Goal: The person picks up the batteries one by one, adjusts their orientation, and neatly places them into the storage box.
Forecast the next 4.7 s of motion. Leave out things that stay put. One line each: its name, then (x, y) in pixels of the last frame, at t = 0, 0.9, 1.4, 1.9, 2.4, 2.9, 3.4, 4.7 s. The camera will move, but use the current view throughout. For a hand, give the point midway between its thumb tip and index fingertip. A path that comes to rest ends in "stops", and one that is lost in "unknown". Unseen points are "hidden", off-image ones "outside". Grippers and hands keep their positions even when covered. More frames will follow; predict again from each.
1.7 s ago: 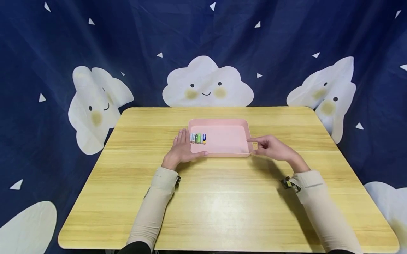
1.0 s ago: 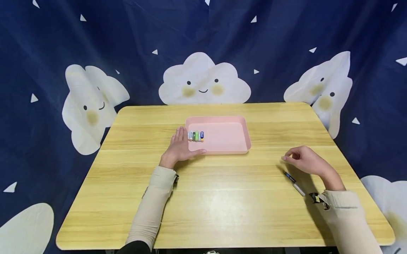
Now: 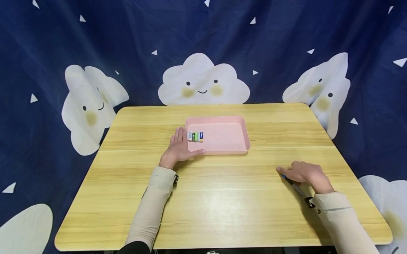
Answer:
black and blue battery: (287, 179) hidden hidden (273, 163) (246, 146) (220, 132) (209, 128) (205, 136)
right hand: (286, 174) (278, 176) (283, 175) (272, 170) (245, 149) (219, 135) (208, 130) (203, 137)

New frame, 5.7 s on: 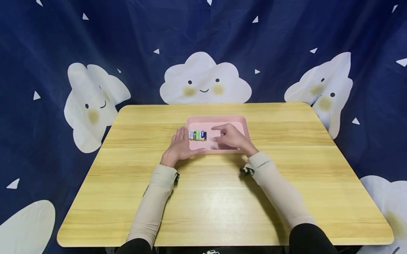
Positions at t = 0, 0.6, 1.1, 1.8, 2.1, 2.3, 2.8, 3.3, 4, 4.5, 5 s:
white battery: (296, 191) (296, 191) (296, 191) (296, 191) (295, 191) (294, 191) (283, 186) (277, 181) (250, 158) (234, 139) (220, 130)
right hand: (211, 135) (247, 145) (276, 169) (294, 192) (295, 192) (293, 193) (282, 189) (275, 184) (249, 160) (233, 140) (220, 131)

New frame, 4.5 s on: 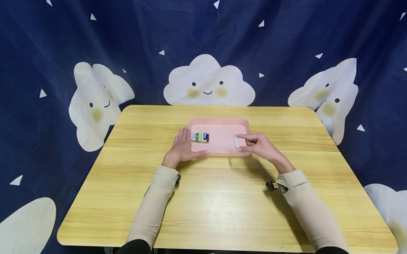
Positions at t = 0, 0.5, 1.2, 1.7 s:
white battery: (237, 142) (223, 133) (214, 137) (213, 137)
right hand: (235, 143) (223, 133) (212, 137) (211, 139)

